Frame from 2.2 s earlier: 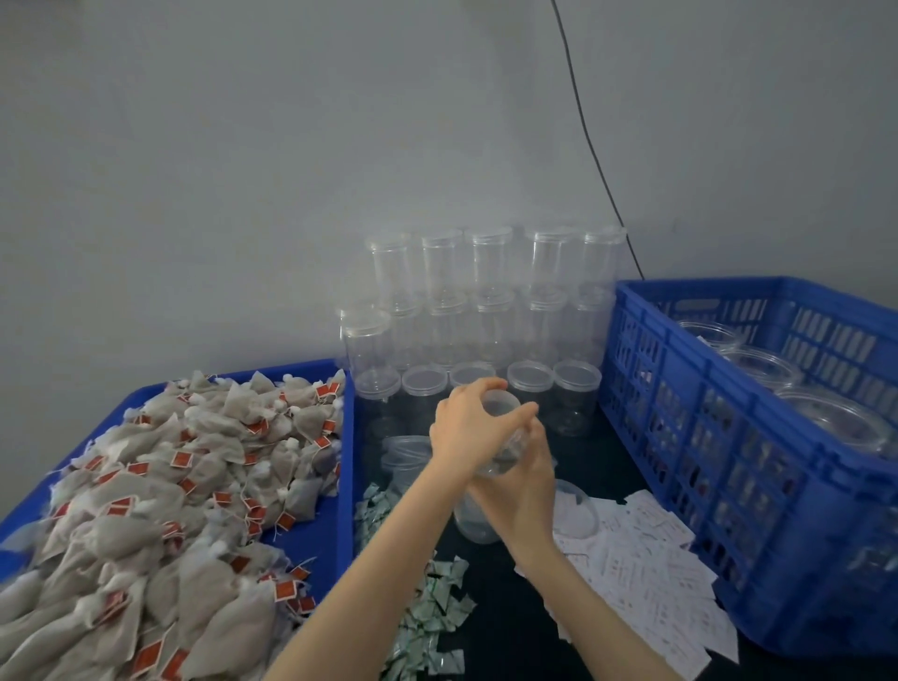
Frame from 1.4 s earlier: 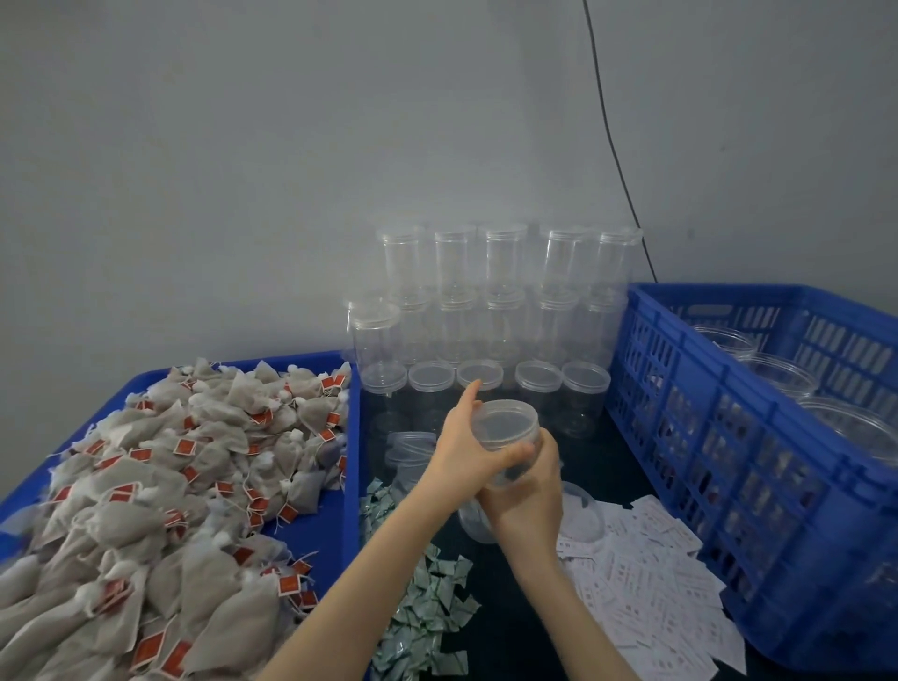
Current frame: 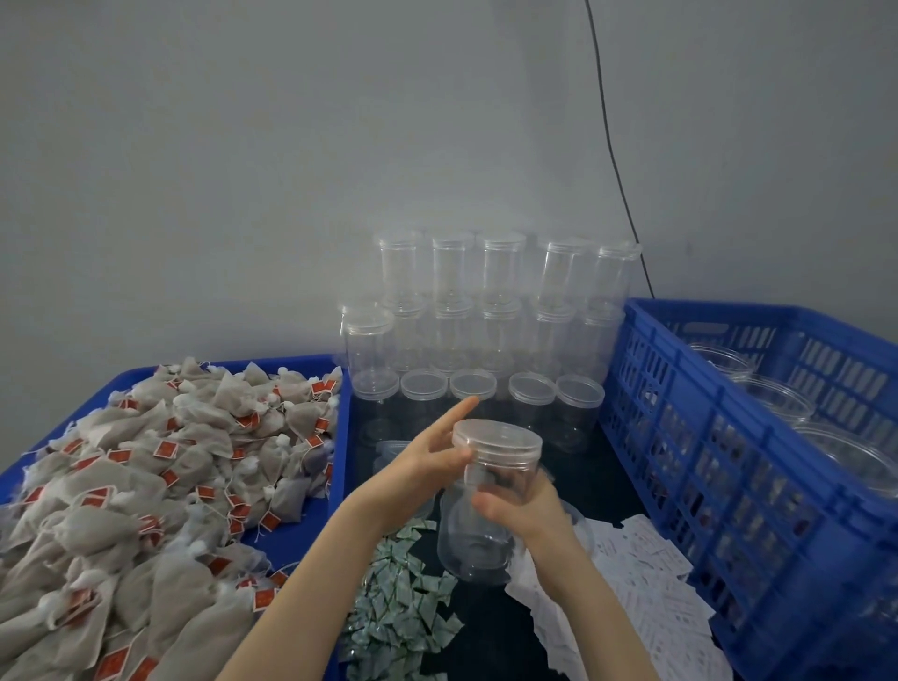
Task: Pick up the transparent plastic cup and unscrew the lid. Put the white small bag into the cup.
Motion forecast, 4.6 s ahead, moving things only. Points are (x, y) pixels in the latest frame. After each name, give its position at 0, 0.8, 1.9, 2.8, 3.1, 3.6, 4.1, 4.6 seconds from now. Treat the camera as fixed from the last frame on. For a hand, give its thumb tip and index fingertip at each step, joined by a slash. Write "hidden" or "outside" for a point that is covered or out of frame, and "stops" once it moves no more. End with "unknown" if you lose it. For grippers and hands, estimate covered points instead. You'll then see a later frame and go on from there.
transparent plastic cup: (488, 508) (476, 509) (521, 510) (489, 529) (460, 529) (410, 518) (397, 528) (399, 534)
clear plastic lid: (497, 440) (487, 436) (398, 398) (407, 441) stops
left hand: (489, 455)/(485, 399) (478, 436)/(478, 410) (410, 385)/(362, 392) (406, 433)/(391, 423) (393, 413)/(384, 404) (304, 478)/(298, 460) (287, 492)/(286, 464) (280, 471)/(283, 448)
right hand: (464, 506)/(480, 450) (465, 495)/(461, 460) (483, 516)/(535, 472) (456, 550)/(498, 488) (421, 548)/(466, 481) (370, 545)/(420, 468) (356, 553)/(404, 480) (359, 558)/(404, 492)

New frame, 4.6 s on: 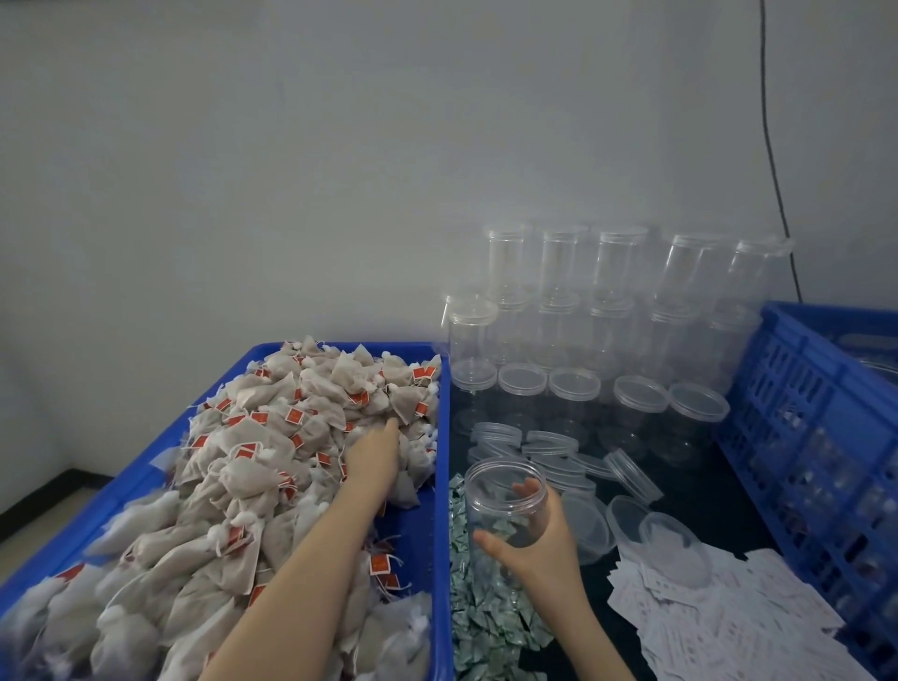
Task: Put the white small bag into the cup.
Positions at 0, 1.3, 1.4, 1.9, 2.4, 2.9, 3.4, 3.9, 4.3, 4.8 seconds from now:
transparent plastic cup: (505, 525) (498, 492) (499, 491) (499, 494) (488, 490) (486, 483) (487, 489) (491, 490) (481, 494) (484, 499)
white tea bag with red tag: (394, 430) (492, 537) (492, 537) (492, 540) (484, 535) hidden hidden hidden hidden hidden
white tea bag with red tag: (403, 489) (403, 489) (403, 489) (410, 495) (456, 382) (474, 448) (480, 502) (482, 499) (474, 502) (477, 508)
white tea bag with red tag: hidden hidden hidden hidden hidden hidden hidden (401, 473) (401, 420) (472, 380)
left hand: (387, 448)/(390, 427) (426, 426)/(428, 422) (419, 463)/(413, 455) (425, 503)/(419, 485) (442, 375)/(449, 363) (482, 424)/(493, 411) (424, 399)/(431, 392) (398, 467)/(400, 459) (392, 399)/(410, 387) (460, 373)/(472, 350)
right hand: (467, 542)/(510, 485) (462, 504)/(508, 451) (464, 504)/(508, 453) (464, 509)/(507, 453) (455, 509)/(496, 450) (447, 504)/(498, 443) (454, 514)/(494, 456) (457, 517)/(499, 455) (446, 516)/(491, 458) (450, 522)/(493, 463)

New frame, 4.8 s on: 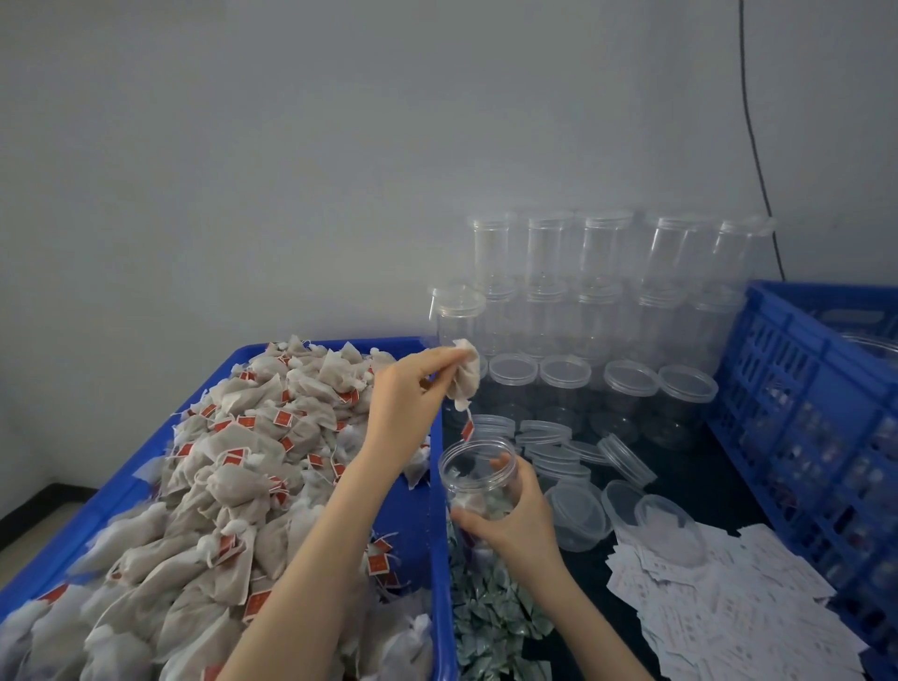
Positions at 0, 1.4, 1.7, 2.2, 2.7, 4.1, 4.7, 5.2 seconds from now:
white tea bag with red tag: (463, 374) (502, 483) (500, 481) (499, 484) hidden hidden hidden hidden
white tea bag with red tag: hidden (406, 449) (410, 434) (487, 413) (483, 482) (479, 483) (480, 482) hidden
white tea bag with red tag: hidden hidden hidden hidden hidden (430, 385) (478, 382) (497, 472)
left hand: (450, 367)/(462, 343) (406, 461)/(404, 467) (409, 391)/(413, 388) (472, 408)/(482, 399) (399, 402)/(405, 395) (422, 379)/(428, 368) (460, 377)/(463, 365) (499, 453)/(509, 454)
right hand: (447, 518)/(488, 456) (461, 518)/(506, 452) (459, 518)/(501, 455) (460, 522)/(498, 460) (458, 525)/(503, 458) (454, 526)/(500, 460) (452, 522)/(501, 459) (461, 517)/(505, 454)

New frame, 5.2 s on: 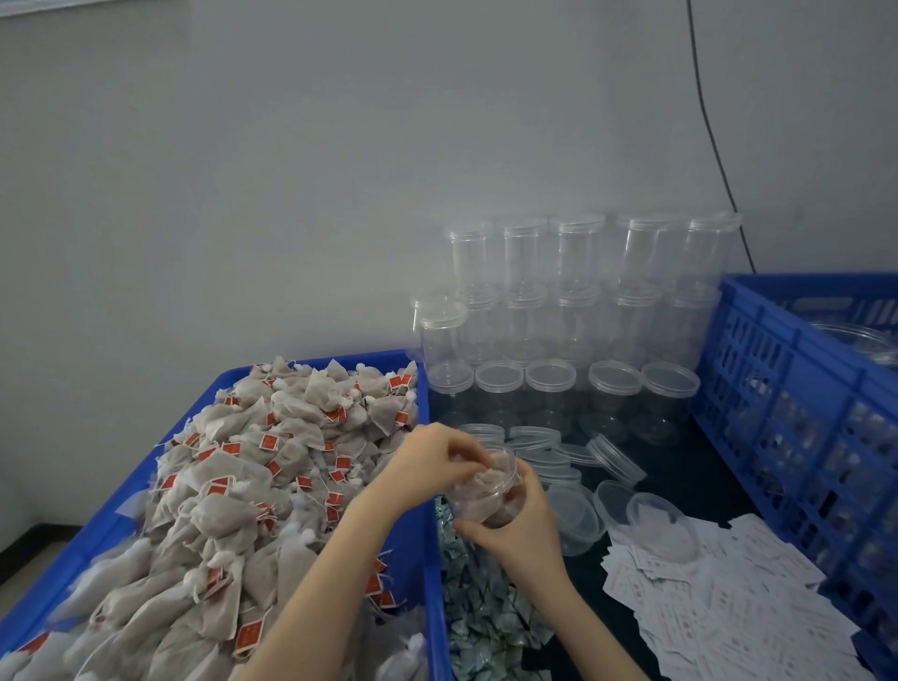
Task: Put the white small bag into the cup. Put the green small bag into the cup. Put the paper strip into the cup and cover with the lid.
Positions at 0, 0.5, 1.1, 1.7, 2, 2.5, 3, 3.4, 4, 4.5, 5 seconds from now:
transparent plastic cup: (485, 498) (514, 495) (586, 500) (603, 505) (593, 506) (598, 510) (598, 513) (606, 515) (720, 507) (769, 513) (756, 514)
white tea bag with red tag: (485, 482) (520, 473) (586, 470) (602, 472) (592, 474) (598, 480) (599, 484) (613, 488) (721, 480) (769, 485) (758, 490)
small green packet: hidden hidden hidden hidden hidden (498, 523) (534, 445) (590, 476) (668, 493) (734, 507) (726, 511)
left hand: (486, 463)/(496, 463) (511, 440)/(529, 434) (483, 547)/(484, 536) (482, 549)/(483, 532) (477, 535)/(479, 530) (480, 522)/(479, 519) (530, 441)/(513, 457) (573, 474)/(561, 474) (630, 490)/(613, 506) (687, 605)/(665, 583) (676, 619)/(664, 583)
right hand: (451, 530)/(492, 463) (479, 525)/(521, 454) (549, 522)/(596, 457) (570, 528)/(612, 459) (557, 529)/(603, 463) (561, 531)/(609, 468) (566, 534)/(608, 468) (568, 538)/(612, 466) (675, 521)/(733, 472) (723, 525)/(782, 479) (713, 527)/(771, 480)

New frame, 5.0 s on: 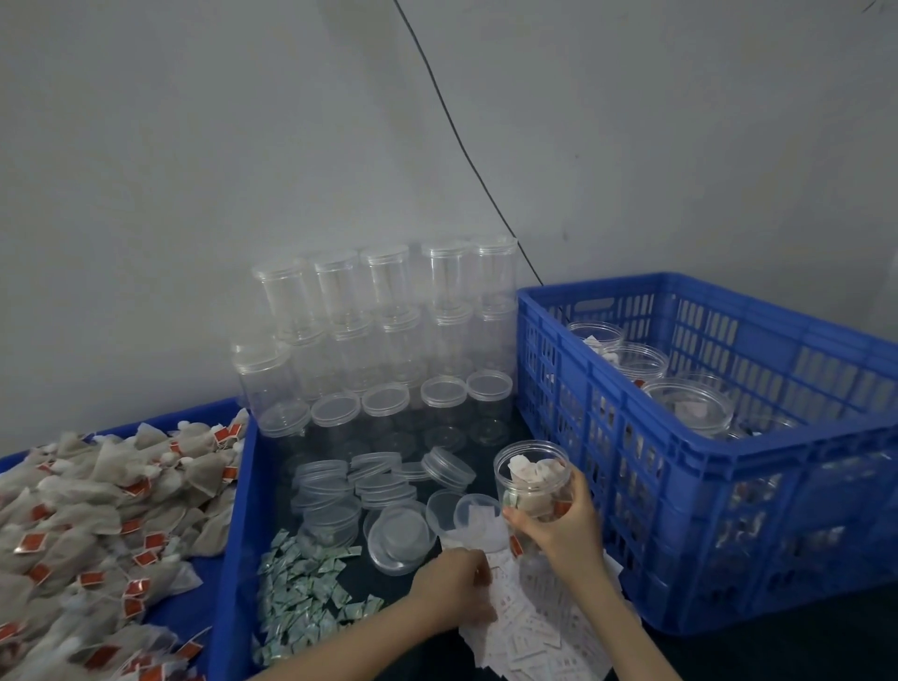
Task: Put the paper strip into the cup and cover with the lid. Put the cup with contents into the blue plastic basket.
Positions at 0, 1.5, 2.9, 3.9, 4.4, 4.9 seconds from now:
transparent plastic cup: (533, 494) (513, 494) (532, 257) (560, 319) (561, 317) (551, 314)
white paper strip: (491, 580) (502, 469) (532, 246) hidden hidden hidden
left hand: (491, 607)/(484, 575) (494, 454)/(499, 468) (475, 385)/(482, 368) (466, 392)/(477, 382) (468, 392)/(479, 381) (454, 397)/(466, 390)
right hand: (499, 515)/(546, 462) (477, 520)/(521, 454) (508, 228)/(547, 201) (547, 313)/(560, 301) (558, 307)/(562, 297) (550, 293)/(567, 284)

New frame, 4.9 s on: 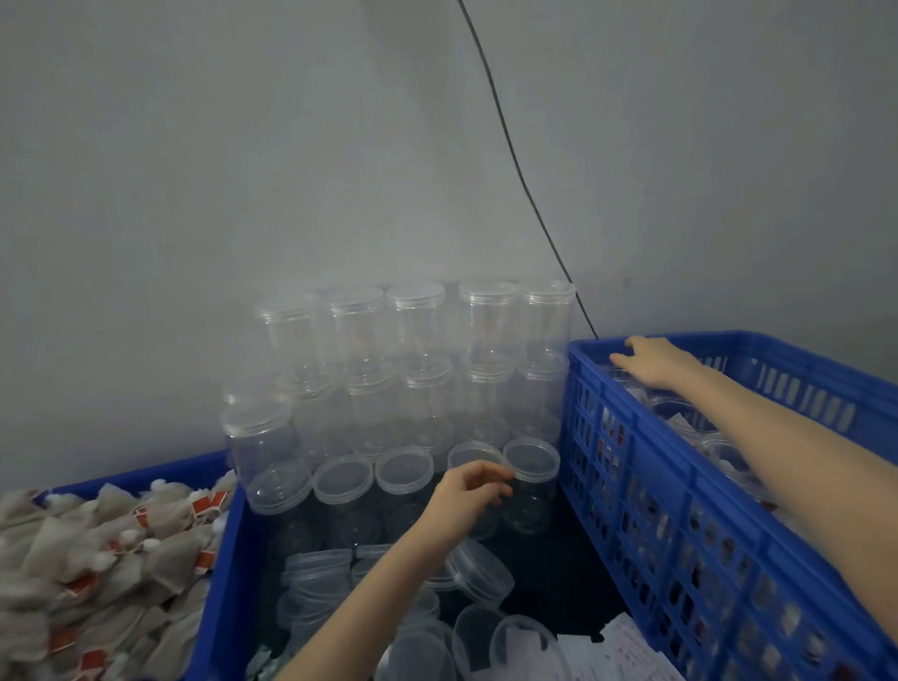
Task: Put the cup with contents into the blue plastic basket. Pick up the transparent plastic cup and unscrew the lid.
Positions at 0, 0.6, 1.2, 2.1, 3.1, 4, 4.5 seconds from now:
transparent plastic cup: (268, 462) (268, 462) (259, 446) (359, 543) (368, 630) (370, 651) (380, 634)
clear plastic lid: (257, 416) (257, 416) (255, 410) (352, 475) (356, 562) (356, 571) (363, 554)
left hand: (496, 488)/(512, 480) (415, 472)/(432, 456) (288, 437)/(206, 429) (325, 521)/(318, 491) (380, 583)/(343, 501) (386, 605)/(343, 513) (398, 576)/(322, 544)
right hand: (612, 353)/(630, 341) (583, 355)/(595, 354) (342, 495)/(336, 489) (324, 567)/(362, 487) outside/(365, 568) outside/(378, 571) (325, 662)/(404, 547)

